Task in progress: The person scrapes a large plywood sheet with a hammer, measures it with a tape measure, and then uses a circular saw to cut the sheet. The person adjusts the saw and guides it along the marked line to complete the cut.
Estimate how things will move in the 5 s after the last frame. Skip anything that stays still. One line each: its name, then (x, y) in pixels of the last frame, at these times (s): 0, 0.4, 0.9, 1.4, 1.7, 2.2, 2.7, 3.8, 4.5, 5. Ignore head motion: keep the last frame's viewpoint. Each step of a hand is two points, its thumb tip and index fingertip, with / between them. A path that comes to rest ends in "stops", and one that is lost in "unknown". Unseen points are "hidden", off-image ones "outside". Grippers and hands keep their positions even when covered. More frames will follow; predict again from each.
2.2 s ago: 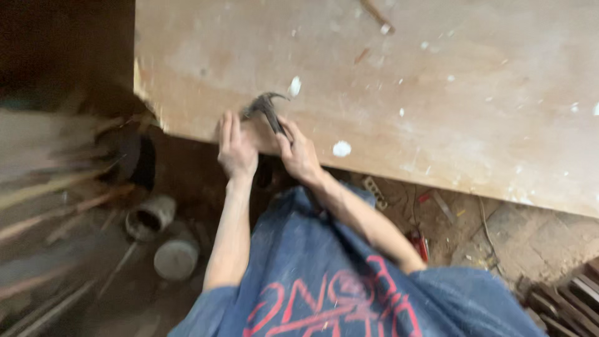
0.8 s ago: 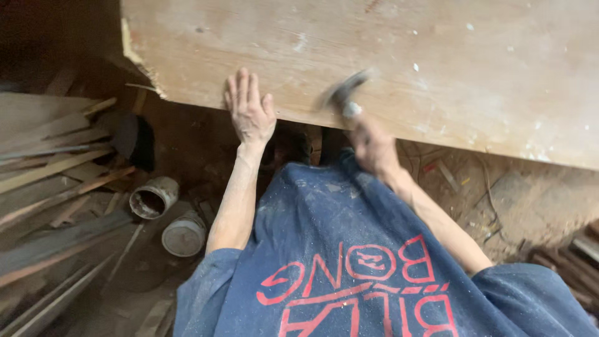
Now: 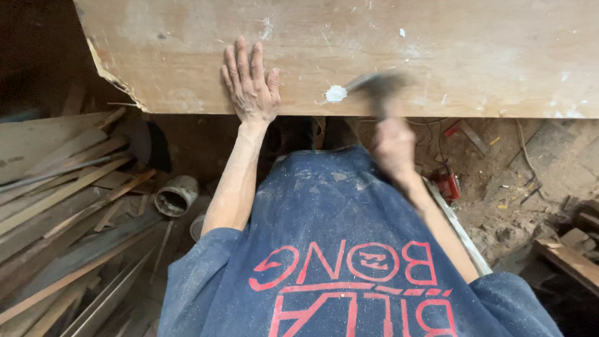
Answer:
claw hammer: (384, 110) (345, 136) (366, 115) (398, 102) (395, 99) (454, 108) (468, 88) (427, 108) (581, 90) outside
left hand: (275, 75)/(256, 48) (276, 71)/(256, 44) (276, 72)/(257, 45) (277, 79)/(260, 54) (286, 77)/(267, 54) (370, 135)/(375, 117) (362, 116)/(354, 122) (452, 35)/(444, 23) (497, 36)/outside (550, 3)/outside
right hand: (386, 122)/(383, 118) (359, 135)/(359, 109) (374, 133)/(383, 109) (385, 126)/(391, 108) (382, 126)/(382, 115) (450, 120)/(462, 96) (469, 108)/(478, 82) (430, 124)/(431, 106) (573, 95)/outside outside

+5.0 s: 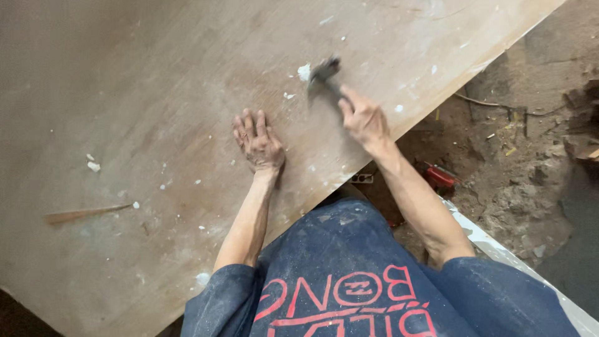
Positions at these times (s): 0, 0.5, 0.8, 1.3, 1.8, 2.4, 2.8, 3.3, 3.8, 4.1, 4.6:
claw hammer: (339, 97) (305, 124) (341, 84) (350, 80) (345, 97) (344, 91) (338, 99) (334, 118) (345, 123) (363, 112) (341, 108)
left hand: (269, 130)/(259, 113) (263, 133)/(253, 119) (263, 130)/(252, 118) (264, 126)/(254, 115) (264, 128)/(255, 118) (263, 127)/(255, 119) (262, 126)/(255, 119) (265, 125)/(257, 116) (282, 118)/(264, 97) (325, 112)/(324, 94) (295, 90)/(287, 75)
right hand: (338, 106)/(340, 90) (313, 126)/(310, 109) (337, 75)/(337, 70) (349, 80)/(337, 87) (344, 85)/(332, 95) (345, 79)/(335, 93) (333, 88)/(328, 105) (331, 92)/(326, 108) (342, 111)/(336, 122) (370, 97)/(357, 100) (338, 93)/(330, 102)

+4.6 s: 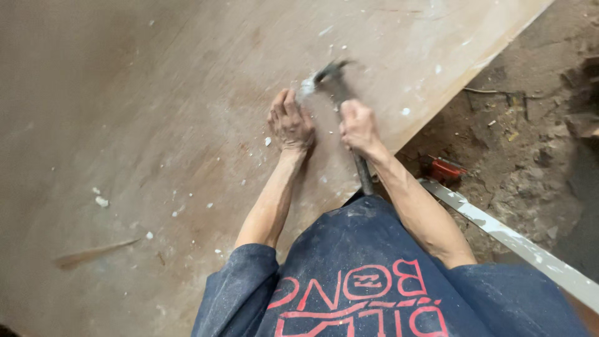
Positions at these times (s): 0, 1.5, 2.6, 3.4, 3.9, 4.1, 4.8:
claw hammer: (348, 120) (493, 6) outside outside outside outside outside
left hand: (299, 106)/(290, 92) (420, 15)/outside outside outside outside outside outside
right hand: (344, 106)/(336, 115) (493, 11)/outside outside outside outside outside outside

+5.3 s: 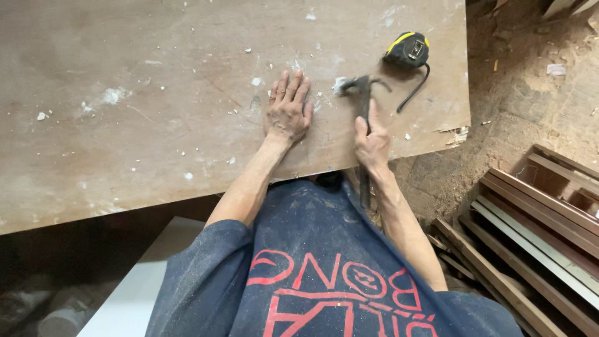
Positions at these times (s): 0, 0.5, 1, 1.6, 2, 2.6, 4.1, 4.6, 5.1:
claw hammer: (364, 129) (384, 118) (392, 105) (430, 88) (432, 63) (408, 54) outside outside outside
left hand: (309, 103)/(306, 77) (346, 120)/(352, 95) (335, 101)/(313, 75) (352, 139)/(324, 122) (339, 135)/(307, 129) (321, 77)/(295, 60) (310, 45)/(281, 30) stops
right hand: (359, 118)/(372, 95) (367, 104)/(377, 80) (366, 88)/(371, 60) (394, 72)/(404, 56) (398, 52)/(412, 31) (362, 65)/(358, 43) outside outside outside

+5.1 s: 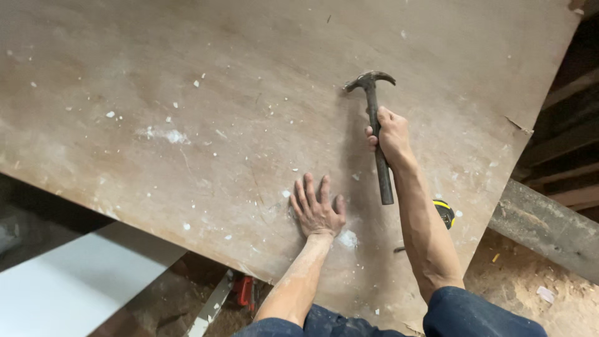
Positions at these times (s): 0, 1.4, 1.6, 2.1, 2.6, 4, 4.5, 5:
claw hammer: (377, 131) (393, 176) stops
black and yellow tape measure: (443, 214) (443, 214) (443, 214) (443, 214) (443, 214) (443, 214) (428, 217) (406, 326)
left hand: (340, 195)/(326, 174) (296, 250)/(278, 228) (291, 251)/(271, 233) (271, 252)/(255, 233) (264, 253)/(252, 232) (363, 293)/(349, 292) (368, 302)/(343, 303) (420, 317)/(405, 293)
right hand: (386, 105)/(374, 113) (379, 218)/(387, 203) (349, 235)/(373, 218) (293, 241)/(301, 216) (302, 228)/(309, 206) (436, 273)/(443, 259) (421, 242)/(436, 212) (425, 326)/(410, 329)

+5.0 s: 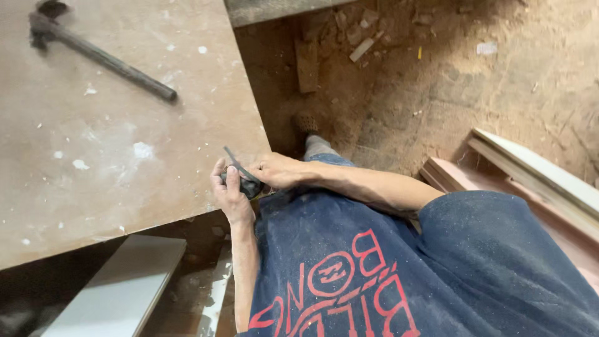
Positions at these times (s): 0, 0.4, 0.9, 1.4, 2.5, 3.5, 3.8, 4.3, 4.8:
black and yellow tape measure: (245, 184) (264, 188) (265, 215) (271, 229) (267, 216) (278, 205) stops
left hand: (233, 169)/(224, 159) (233, 184)/(241, 171) (256, 208)/(254, 192) (253, 211)/(261, 218) (248, 198)/(258, 209) (254, 193)/(260, 203) (257, 198)/(265, 207) stops
right hand: (246, 173)/(251, 184) (259, 187)/(251, 178) (270, 212)/(262, 202) (217, 57)/(231, 72) (215, 78)/(223, 89) (236, 137)/(242, 140) (248, 153)/(254, 156) (243, 152)/(254, 155) (252, 172)/(261, 175)

